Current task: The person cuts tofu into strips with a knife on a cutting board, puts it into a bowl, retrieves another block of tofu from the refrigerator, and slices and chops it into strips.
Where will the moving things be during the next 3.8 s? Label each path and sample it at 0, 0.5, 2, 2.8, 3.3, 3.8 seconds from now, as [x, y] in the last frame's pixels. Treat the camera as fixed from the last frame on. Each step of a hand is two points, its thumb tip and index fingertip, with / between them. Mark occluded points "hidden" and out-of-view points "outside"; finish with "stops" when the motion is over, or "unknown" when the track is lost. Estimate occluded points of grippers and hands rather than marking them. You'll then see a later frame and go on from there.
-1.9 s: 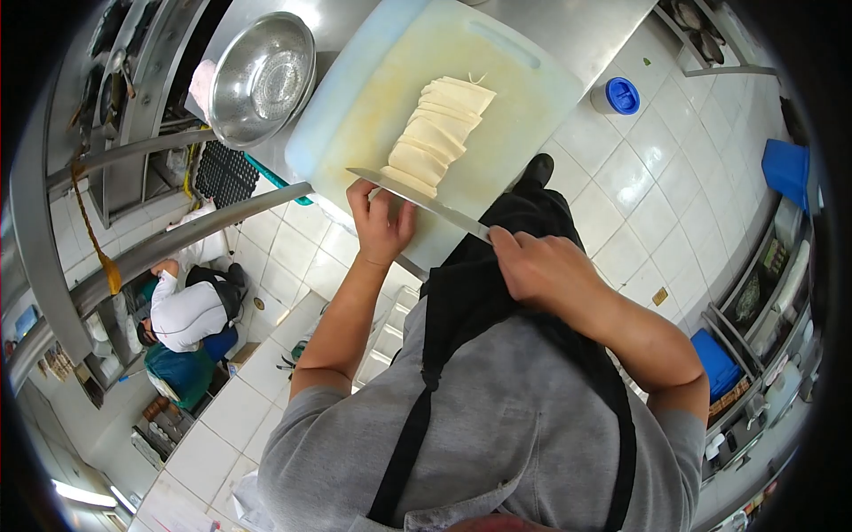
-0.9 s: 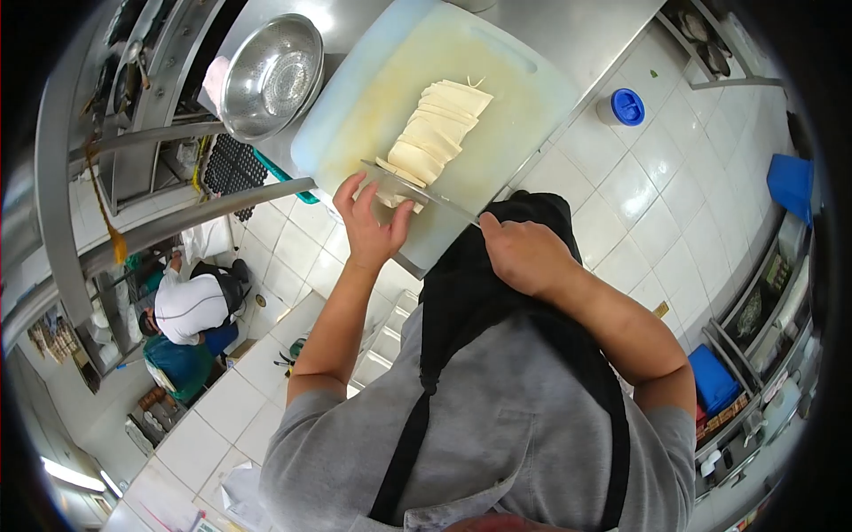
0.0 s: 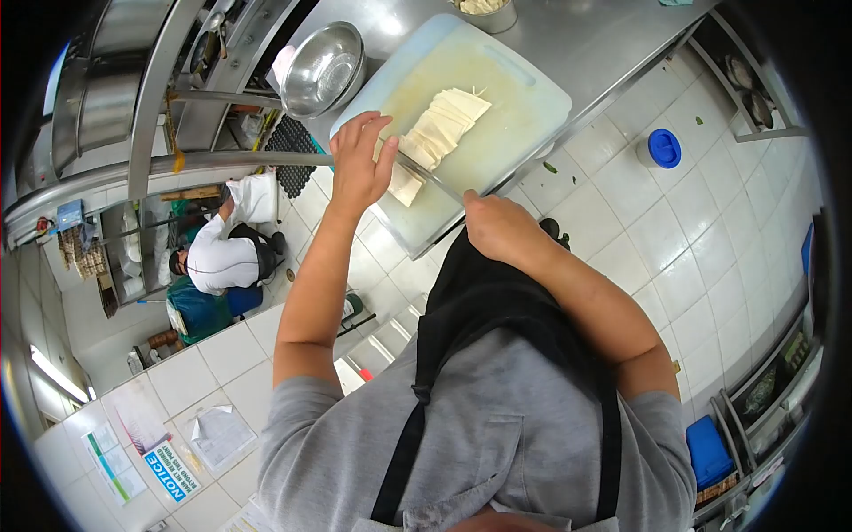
steel cleaver: [433, 180] [414, 184] [420, 187] [445, 182] [470, 173] [476, 179]
left hand: [391, 136]/[387, 112] [414, 197]/[369, 165] [409, 189]/[399, 171] [410, 187]/[389, 158] [402, 139]/[379, 116] [405, 131]/[379, 112]
right hand: [478, 214]/[479, 209] [467, 225]/[469, 219] [456, 225]/[469, 226] [478, 225]/[490, 231] [497, 205]/[498, 218] [510, 203]/[511, 217]

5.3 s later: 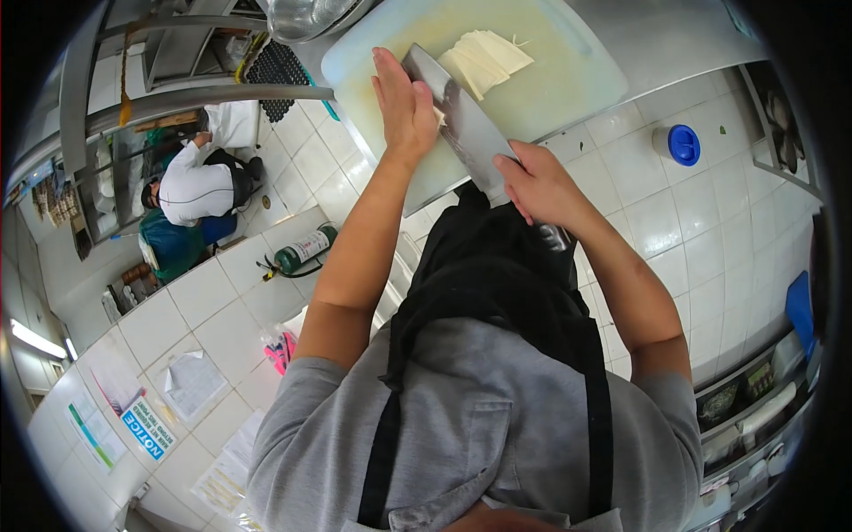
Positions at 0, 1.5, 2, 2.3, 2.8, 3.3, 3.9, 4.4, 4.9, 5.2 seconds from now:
steel cleaver: [469, 130] [468, 141] [476, 125] [529, 101] [548, 132] [558, 137] [568, 138] [573, 137] [572, 132] [563, 129]
sliced tofu block: [477, 66] [457, 78] [445, 93] [434, 95] [450, 87] [456, 86] [463, 79] stops
left hand: [428, 78]/[384, 47] [401, 87]/[372, 59] [428, 121]/[401, 86] [435, 129]/[404, 94] [454, 132]/[429, 91] [436, 138]/[444, 122] [445, 135]/[459, 122] [443, 126]/[452, 122] [453, 109]/[451, 94] [465, 111]/[465, 96]
right hand: [497, 156]/[508, 175] [499, 169]/[505, 183] [519, 164]/[527, 183] [575, 160]/[576, 181] [586, 191]/[584, 211] [591, 193]/[592, 213] [598, 194]/[597, 214] [601, 193]/[600, 213] [600, 186]/[599, 206] [594, 182]/[592, 199]

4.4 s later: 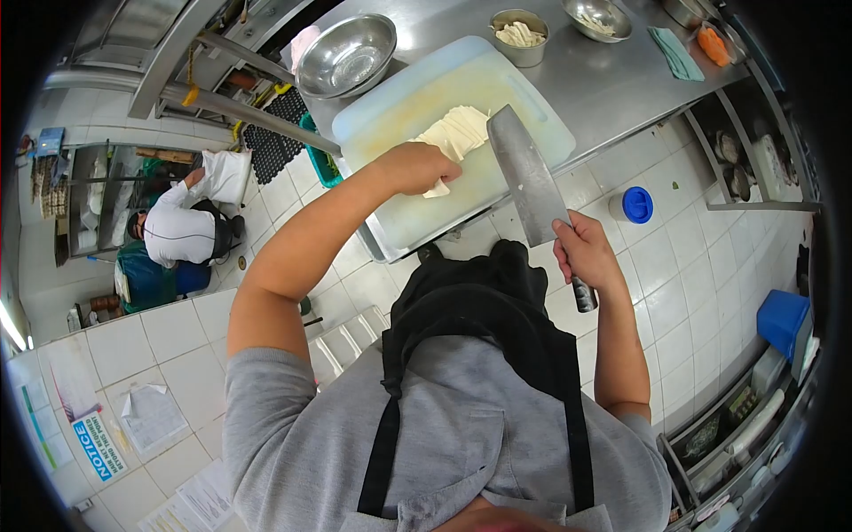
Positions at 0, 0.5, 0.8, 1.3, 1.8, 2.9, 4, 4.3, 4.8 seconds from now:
steel cleaver: [531, 180] [530, 176] [524, 175] [527, 176] [521, 174] [534, 168] [496, 114] [495, 117] [487, 112]
sliced tofu block: [451, 138] [452, 140] [451, 137] [444, 142] [436, 146] [441, 144] [460, 130] [468, 127] [460, 135]
left hand: [431, 178]/[438, 175] [440, 163]/[440, 151] [450, 165]/[451, 153] [433, 150]/[431, 141] [410, 160]/[408, 138] [325, 194]/[318, 186] [457, 125]/[457, 105] [462, 121]/[459, 107] [465, 124]/[462, 115]
right hand: [555, 220]/[556, 237] [554, 215]/[555, 232] [549, 213]/[549, 228] [552, 215]/[554, 233] [547, 215]/[550, 232] [558, 210]/[562, 229] [532, 155]/[538, 151] [547, 158]/[546, 153] [533, 153]/[536, 150]

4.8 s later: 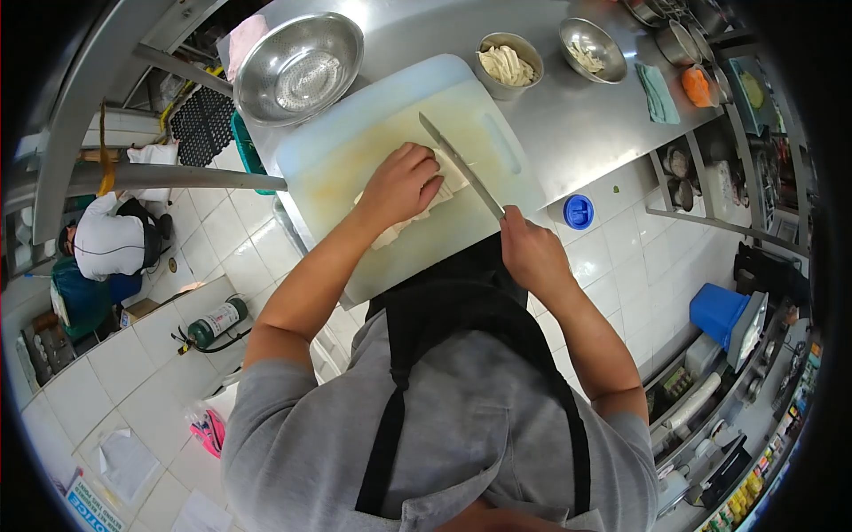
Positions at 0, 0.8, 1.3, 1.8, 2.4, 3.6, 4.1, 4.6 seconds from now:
steel cleaver: [466, 170] [458, 168] [451, 177] [453, 172] [446, 182] [442, 183] [437, 188] [435, 189]
left hand: [437, 178]/[436, 168] [434, 174]/[430, 168] [430, 177]/[425, 173] [427, 176]/[425, 169] [419, 183]/[417, 174] [414, 184]/[412, 180] stops
right hand: [511, 225]/[513, 221] [500, 227]/[506, 225] [495, 230]/[499, 228] [492, 229]/[500, 231] [484, 229]/[493, 230] [483, 237]/[492, 239] [478, 242]/[489, 244] [471, 237]/[482, 238]

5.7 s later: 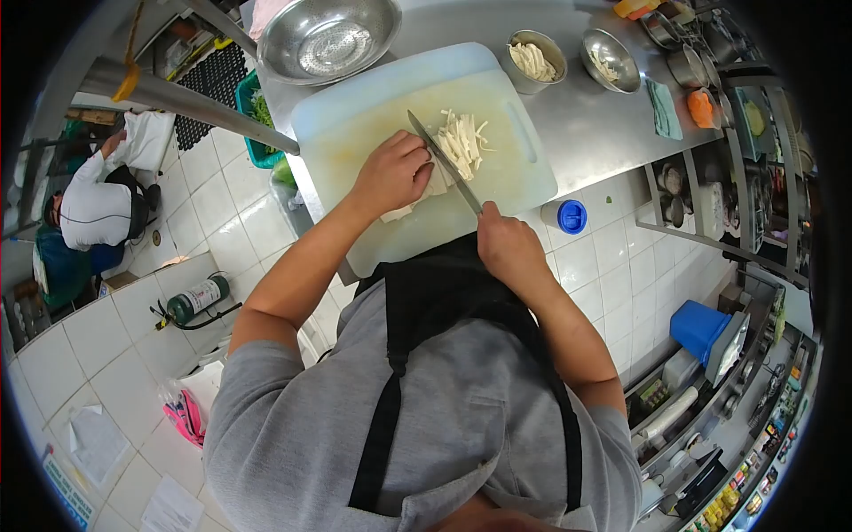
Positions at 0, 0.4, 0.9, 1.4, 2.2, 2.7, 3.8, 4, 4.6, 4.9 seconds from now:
steel cleaver: [449, 165] [444, 166] [445, 169] [443, 173] [436, 171] [434, 169] [421, 172] [419, 177] stops
left hand: [426, 164]/[424, 160] [423, 165]/[422, 160] [422, 163]/[420, 161] [419, 164]/[417, 163] [415, 167]/[413, 166] [412, 166]/[409, 166] [400, 171]/[398, 169] [399, 172]/[397, 171] [387, 173]/[385, 168] [389, 180]/[390, 170]
right hand: [487, 220]/[493, 222] [485, 220]/[491, 222] [487, 224]/[493, 227] [488, 230]/[494, 231] [480, 226]/[485, 227] [479, 226]/[484, 227] [468, 230]/[474, 232] [463, 228]/[469, 229] stops

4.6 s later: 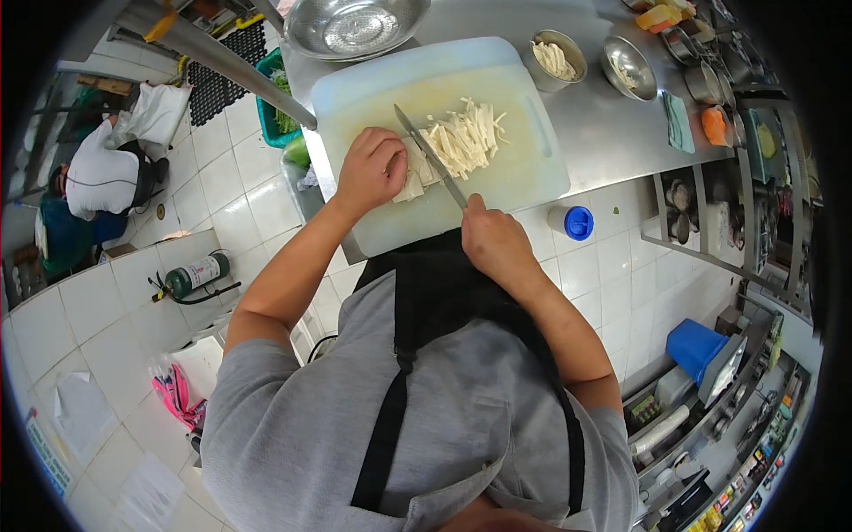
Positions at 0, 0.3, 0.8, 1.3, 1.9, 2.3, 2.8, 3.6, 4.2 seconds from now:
steel cleaver: [434, 160] [435, 159] [437, 159] [430, 159] [426, 163] [424, 165] [422, 163] [419, 163] [409, 174]
left hand: [404, 152]/[403, 146] [405, 159]/[407, 149] [408, 159]/[409, 149] [409, 156]/[407, 148] [408, 157]/[405, 149] [402, 161]/[401, 151] [399, 170]/[400, 156] [396, 177]/[395, 161] [393, 182]/[392, 166]
right hand: [474, 218]/[478, 216] [476, 219]/[477, 215] [472, 212]/[480, 213] [463, 216]/[474, 222] [461, 218]/[469, 222] [459, 219]/[468, 223] [456, 226]/[464, 231] [449, 225]/[461, 231] [443, 232]/[452, 235]

